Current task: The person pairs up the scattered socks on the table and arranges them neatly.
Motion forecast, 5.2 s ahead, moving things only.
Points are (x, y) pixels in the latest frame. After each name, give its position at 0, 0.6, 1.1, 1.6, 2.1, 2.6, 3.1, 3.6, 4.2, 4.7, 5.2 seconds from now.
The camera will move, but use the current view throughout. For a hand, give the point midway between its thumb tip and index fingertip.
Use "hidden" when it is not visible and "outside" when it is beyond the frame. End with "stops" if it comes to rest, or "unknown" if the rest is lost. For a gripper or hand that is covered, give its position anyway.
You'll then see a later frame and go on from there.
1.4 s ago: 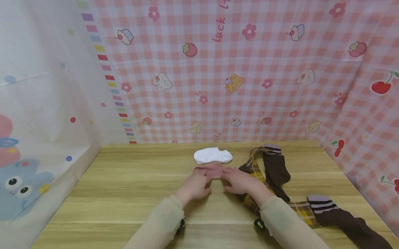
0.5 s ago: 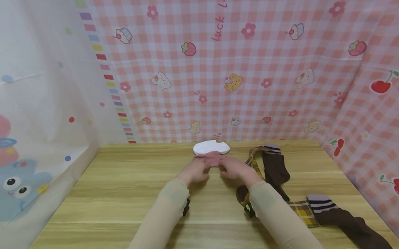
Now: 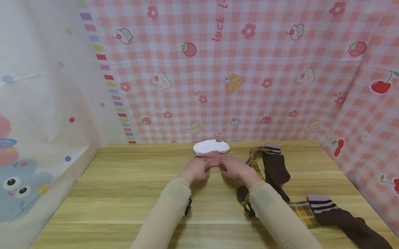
left hand: (209, 168) (209, 168) (213, 164) (214, 164) (217, 164) (218, 163) (224, 168) (232, 180) (240, 186) (243, 187) (243, 185)
right hand: (219, 167) (219, 168) (220, 164) (224, 162) (229, 163) (235, 163) (247, 167) (256, 172) (270, 181) (287, 184) (294, 192)

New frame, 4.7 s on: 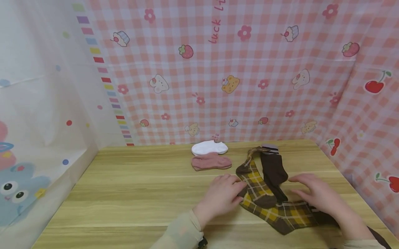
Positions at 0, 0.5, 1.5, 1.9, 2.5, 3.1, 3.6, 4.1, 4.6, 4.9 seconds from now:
yellow and brown plaid sock: (281, 219) (281, 219) (280, 219) (279, 216) (278, 216) (279, 206) (281, 191) (281, 179) (267, 173) (255, 169)
left hand: (242, 187) (242, 185) (240, 186) (240, 186) (241, 188) (242, 176) (243, 163) (235, 152) (225, 146) (216, 144)
right hand: (285, 184) (292, 192) (289, 201) (290, 203) (292, 202) (296, 194) (297, 185) (292, 175) (283, 167) (273, 163)

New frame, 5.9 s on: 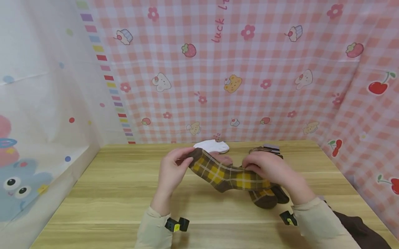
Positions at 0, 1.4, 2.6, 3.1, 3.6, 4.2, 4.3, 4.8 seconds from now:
yellow and brown plaid sock: (227, 178) (213, 186) stops
yellow and brown plaid sock: (259, 194) (259, 194) (259, 194) (259, 194) (259, 194) (259, 194) (259, 194) (255, 175)
left hand: (193, 152) (179, 163) (179, 166) (178, 164) (186, 163) (201, 172) (205, 175) (216, 185)
right hand: (241, 167) (221, 170) (221, 171) (225, 165) (236, 166) (245, 160) stops

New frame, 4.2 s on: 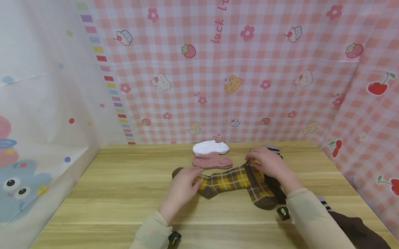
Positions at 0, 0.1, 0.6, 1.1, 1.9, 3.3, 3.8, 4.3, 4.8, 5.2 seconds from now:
yellow and brown plaid sock: (212, 185) (212, 185) (212, 185) (216, 180) stops
yellow and brown plaid sock: (254, 176) (254, 176) (255, 176) (255, 176) (260, 170) (268, 179) (262, 188) (264, 189) (271, 187) (271, 187)
left hand: (201, 173) (204, 175) (215, 186) (218, 191) (219, 195) (221, 192) (222, 191) (222, 190) (222, 191) (226, 193)
right hand: (245, 161) (245, 160) (245, 160) (246, 161) (259, 154) (267, 166) (259, 175) (262, 176) (270, 176) (270, 177)

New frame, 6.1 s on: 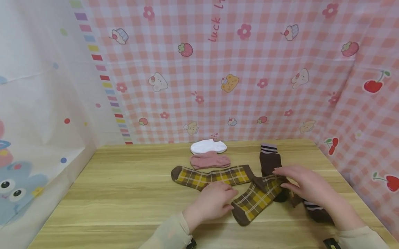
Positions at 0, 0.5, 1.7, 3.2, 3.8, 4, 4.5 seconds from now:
yellow and brown plaid sock: (269, 185) (269, 185) (268, 185) (268, 197) (261, 190) (259, 186) (254, 181)
left hand: (233, 196) (235, 203) (236, 215) (232, 192) (218, 174) (215, 172) (209, 170)
right hand: (273, 177) (272, 194) (281, 198) (282, 176) (291, 166) (294, 165) (296, 163)

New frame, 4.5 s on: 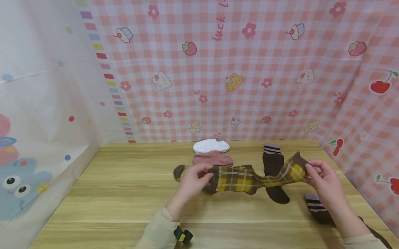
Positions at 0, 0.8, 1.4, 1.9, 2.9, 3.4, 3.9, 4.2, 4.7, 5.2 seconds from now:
yellow and brown plaid sock: (257, 181) (237, 174) (223, 174) (217, 174) (215, 177) stops
left hand: (212, 169) (196, 163) (184, 160) (180, 159) (180, 160) (179, 162) (180, 163) (180, 163) (179, 161) (177, 161)
right hand: (300, 164) (284, 159) (266, 160) (258, 161) (254, 163) (253, 163) stops

